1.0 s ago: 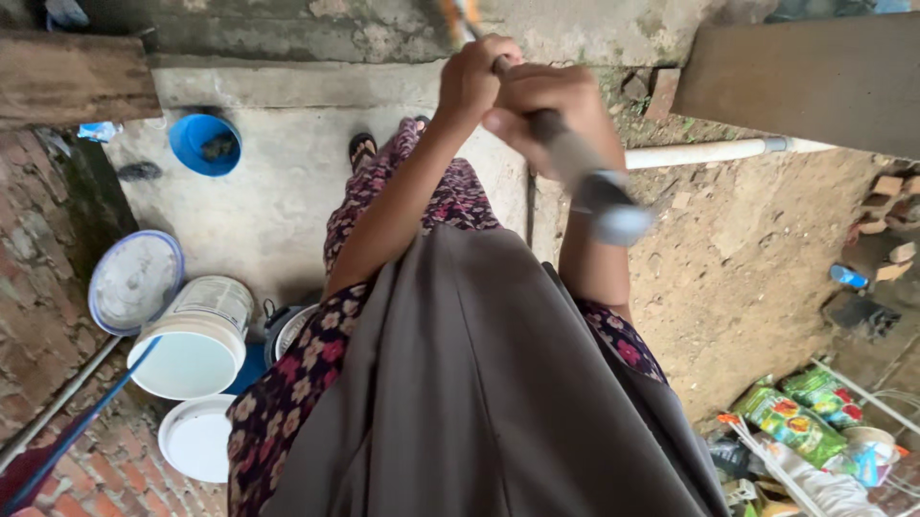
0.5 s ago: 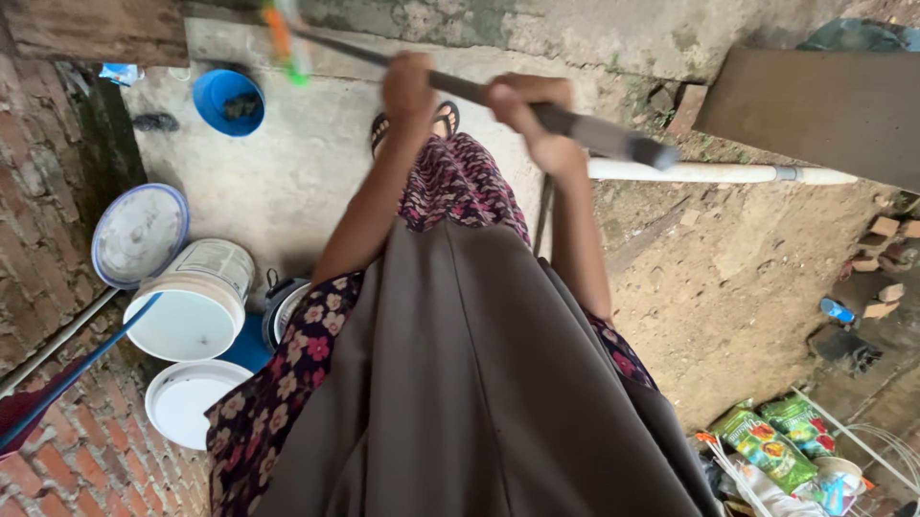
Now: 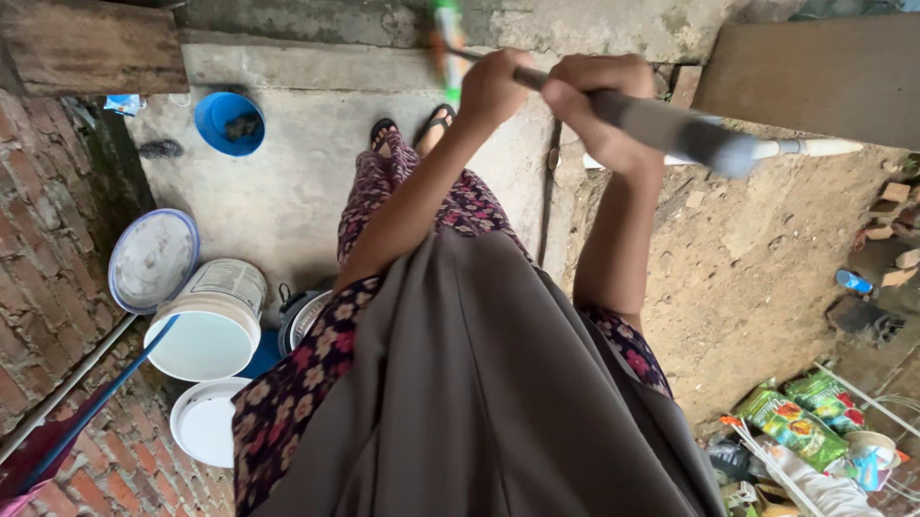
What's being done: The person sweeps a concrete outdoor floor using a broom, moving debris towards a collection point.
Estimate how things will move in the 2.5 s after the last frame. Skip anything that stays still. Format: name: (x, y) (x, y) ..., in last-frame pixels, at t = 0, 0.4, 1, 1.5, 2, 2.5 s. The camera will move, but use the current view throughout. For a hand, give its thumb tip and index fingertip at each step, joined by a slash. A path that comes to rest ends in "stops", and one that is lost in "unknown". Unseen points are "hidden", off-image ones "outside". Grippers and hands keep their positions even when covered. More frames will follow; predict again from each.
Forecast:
long-handled broom with green and orange head: (539, 82) (439, 70) outside outside outside outside
left hand: (525, 71)/(518, 84) (415, 56)/(418, 52) outside outside outside outside
right hand: (543, 85)/(560, 110) (497, 62)/(492, 89) outside outside outside outside

